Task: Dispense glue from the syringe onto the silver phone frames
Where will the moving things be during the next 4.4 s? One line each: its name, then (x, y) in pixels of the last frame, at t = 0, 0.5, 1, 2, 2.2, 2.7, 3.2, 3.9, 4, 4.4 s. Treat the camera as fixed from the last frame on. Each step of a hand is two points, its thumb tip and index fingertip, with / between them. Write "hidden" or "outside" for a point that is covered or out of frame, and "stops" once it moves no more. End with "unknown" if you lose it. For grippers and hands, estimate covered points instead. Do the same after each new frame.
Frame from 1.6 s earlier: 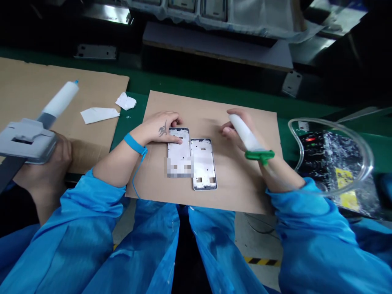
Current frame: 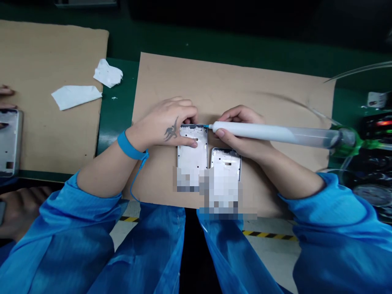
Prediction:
white glue syringe with tube: (279, 134) (277, 133) (279, 131) (284, 130) (284, 129) (284, 129) (289, 126) (270, 103) (306, 89) (306, 96)
silver phone frame: (192, 157) (193, 155) (193, 156) (193, 155) (193, 155) (193, 155) (192, 157) (269, 65) (377, 11) (377, 11)
silver phone frame: (225, 180) (225, 180) (225, 180) (225, 180) (225, 180) (225, 180) (225, 180) (225, 180) (225, 180) (218, 160)
left hand: (202, 147)/(191, 128) (202, 148)/(192, 128) (200, 149)/(192, 128) (201, 148)/(193, 128) (201, 148)/(193, 128) (201, 148)/(193, 127) (202, 149)/(194, 128) (207, 135)/(200, 124) (211, 156)/(212, 144) (206, 158)/(207, 139)
right hand: (210, 131)/(218, 124) (209, 131)/(217, 125) (207, 132)/(217, 126) (210, 130)/(219, 124) (211, 129)/(219, 122) (208, 131)/(220, 123) (219, 125)/(227, 121) (247, 90)/(271, 66) (266, 80)/(292, 55) unknown

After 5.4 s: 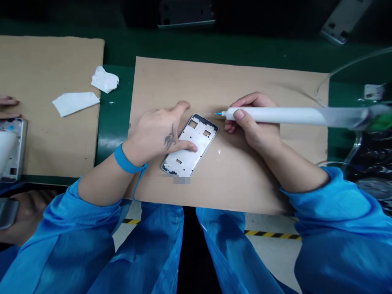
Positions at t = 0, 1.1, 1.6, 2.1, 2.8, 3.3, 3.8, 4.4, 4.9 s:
white glue syringe with tube: (297, 116) (268, 132) (270, 130) (271, 129) (276, 128) (276, 127) (274, 125) (273, 125) (283, 141)
silver phone frame: (190, 147) (204, 156) (204, 155) (203, 154) (203, 155) (203, 154) (203, 155) (202, 155) (201, 150)
left hand: (200, 153)/(194, 111) (208, 149)/(191, 127) (208, 150)/(192, 127) (210, 148)/(192, 127) (210, 148)/(192, 128) (210, 148)/(192, 128) (211, 149)/(193, 129) (211, 149)/(192, 129) (200, 123)/(190, 110)
right hand: (230, 110)/(234, 110) (202, 135)/(210, 125) (202, 134)/(210, 126) (201, 136)/(211, 127) (205, 134)/(213, 126) (204, 134)/(215, 124) (205, 129)/(214, 123) (205, 130)/(213, 123) (228, 134)/(221, 114)

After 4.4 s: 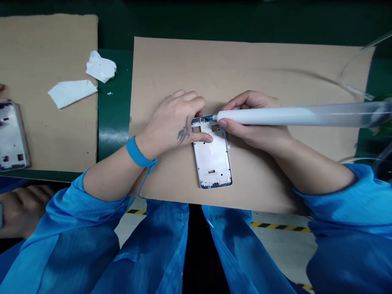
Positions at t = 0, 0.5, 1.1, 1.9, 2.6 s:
white glue syringe with tube: (300, 116) (314, 135) (322, 32) (323, 24) (349, 103)
silver phone frame: (211, 152) (209, 146) outside stops
silver phone frame: outside outside outside (326, 24) (207, 121)
left hand: (221, 144)/(199, 121) (208, 115)/(197, 100) (169, 93)/(175, 90) (173, 98)/(175, 94) (180, 98)/(184, 87)
right hand: (214, 122)/(223, 114) (242, 127)/(234, 103) (288, 9)/outside (298, 43)/outside (293, 76)/(313, 32)

